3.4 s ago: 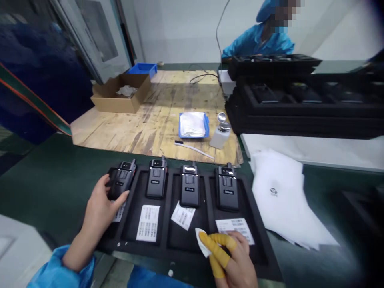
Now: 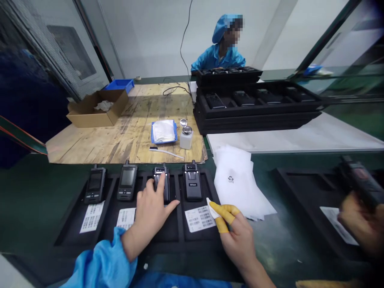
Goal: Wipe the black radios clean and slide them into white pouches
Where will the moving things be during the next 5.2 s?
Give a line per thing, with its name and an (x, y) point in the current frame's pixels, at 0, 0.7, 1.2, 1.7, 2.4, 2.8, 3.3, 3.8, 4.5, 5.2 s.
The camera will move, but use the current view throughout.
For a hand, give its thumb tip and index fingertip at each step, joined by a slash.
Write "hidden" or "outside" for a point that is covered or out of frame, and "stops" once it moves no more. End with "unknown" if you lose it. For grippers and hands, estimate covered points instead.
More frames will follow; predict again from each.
black radio: (162, 182) (166, 172) (160, 179) (159, 182) stops
small white wipe: (212, 208) (212, 209) (214, 210) (214, 210) (216, 220) (225, 222) (228, 178) (185, 127) (198, 163) (188, 167)
left hand: (170, 198)/(158, 174) (165, 171)/(159, 168) (151, 186)/(161, 186) (192, 202)/(181, 177) (185, 179)/(192, 181) (181, 183)/(190, 180) (184, 199)/(194, 203) (182, 217)/(186, 210) (193, 227)/(198, 214) (197, 230)/(199, 213)
right hand: (221, 215)/(212, 203) (221, 217)/(212, 205) (221, 218)/(213, 206) (221, 217)/(212, 207) (220, 227)/(214, 216) (232, 231)/(225, 221) (237, 183)/(226, 175) (191, 128)/(188, 132) (208, 165)/(197, 162) (195, 173)/(194, 175)

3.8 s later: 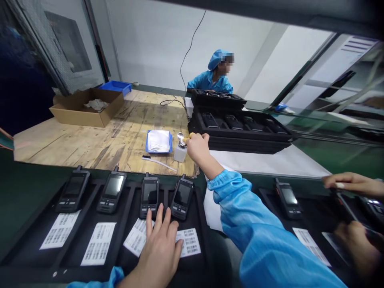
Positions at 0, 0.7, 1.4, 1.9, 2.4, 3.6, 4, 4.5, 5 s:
small white wipe: (183, 140) (193, 178) (183, 181) (193, 188) (182, 180) (190, 184) (175, 197) (149, 200) (144, 206)
left hand: (173, 237)/(179, 229) (185, 249)/(191, 234) (188, 253)/(191, 233) (189, 254)/(192, 234) (186, 253)/(191, 234) (187, 241)/(192, 227) (179, 258)/(182, 244) (161, 260)/(156, 233) (161, 261)/(158, 236)
right hand: (189, 143)/(186, 146) (203, 181)/(192, 177) (191, 189)/(188, 190) (203, 193)/(195, 193) (192, 183)/(186, 185) (201, 191)/(194, 189) (187, 202)/(176, 200) (154, 205)/(154, 207) (149, 210)/(149, 210)

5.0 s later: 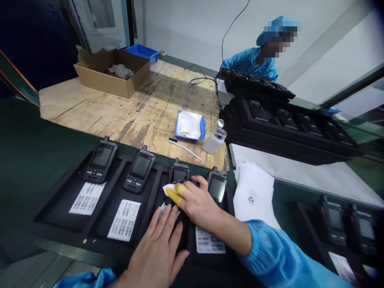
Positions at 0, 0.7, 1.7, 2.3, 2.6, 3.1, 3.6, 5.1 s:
small white wipe: (169, 190) (178, 190) (178, 197) (145, 162) (139, 163) (136, 160) (133, 184) (108, 156)
left hand: (185, 249)/(183, 224) (184, 247)/(184, 224) (177, 246)/(181, 229) (135, 222)/(136, 207) (134, 221)/(136, 206) (135, 221)/(137, 207) (136, 220)/(137, 205) (99, 210)/(101, 197)
right hand: (175, 195)/(173, 195) (186, 193)/(180, 192) (192, 204)/(186, 208) (150, 170)/(149, 172) (143, 170)/(142, 170) (142, 167)/(144, 171) (140, 185)/(144, 190) (112, 164)/(115, 167)

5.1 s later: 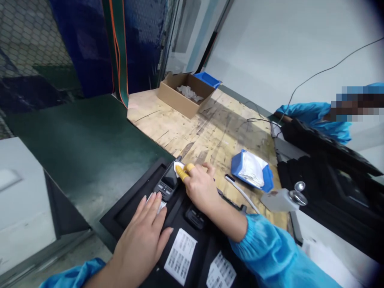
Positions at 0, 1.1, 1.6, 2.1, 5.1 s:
small white wipe: (178, 168) (179, 182) (167, 185) (157, 189) hidden
left hand: (168, 225)/(167, 209) (172, 228)/(168, 211) (172, 229)/(168, 209) (156, 224)/(160, 209) unknown
right hand: (182, 178)/(180, 181) (184, 192)/(183, 196) (174, 193)/(173, 197) (162, 201)/(165, 206) outside

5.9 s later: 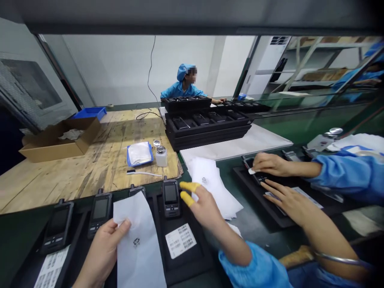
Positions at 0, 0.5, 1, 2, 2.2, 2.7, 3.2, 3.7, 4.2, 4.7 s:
black radio: (171, 198) (171, 198) (171, 198) (171, 198) (170, 200) (173, 202) (193, 216) (173, 226) (171, 234) (181, 191)
white pouch: (139, 242) (139, 244) (138, 246) (138, 248) (137, 247) (138, 246) (135, 241) (134, 243) (135, 247) (135, 255)
left hand: (136, 225)/(133, 221) (134, 223)/(137, 224) (134, 224)/(140, 224) (133, 225)/(141, 228) (134, 225)/(141, 228) (135, 226)/(141, 228) (129, 224)/(132, 224) (129, 221)/(131, 222) (130, 223)/(132, 219) (141, 234)/(141, 229)
right hand: (181, 197)/(178, 188) (176, 179)/(171, 182) (171, 175)/(169, 171) (183, 186)/(161, 184) (183, 188)/(162, 187) (188, 202)/(172, 184) (187, 242)/(167, 220) (195, 236)/(177, 200) (193, 239)/(175, 205) (196, 197)/(190, 168)

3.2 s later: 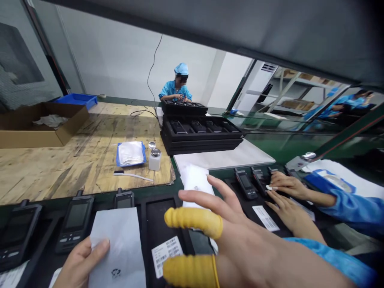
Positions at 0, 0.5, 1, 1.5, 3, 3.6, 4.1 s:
black radio: (201, 242) (170, 247) (169, 260) (183, 205) (148, 249) (192, 283) (176, 243)
white pouch: (118, 260) (116, 265) (117, 268) (117, 282) (144, 271) (188, 262) (174, 235)
left hand: (113, 239)/(115, 237) (114, 236)/(115, 235) (114, 238)/(116, 231) (128, 254)/(127, 246) (139, 247)/(144, 211) outside/(160, 205) (176, 225)/(173, 228)
right hand: (189, 273)/(168, 244) (192, 258)/(174, 214) (190, 263)/(174, 222) (196, 211)/(192, 179) (162, 244)/(152, 224) (200, 241)/(201, 238) (204, 187)/(202, 182)

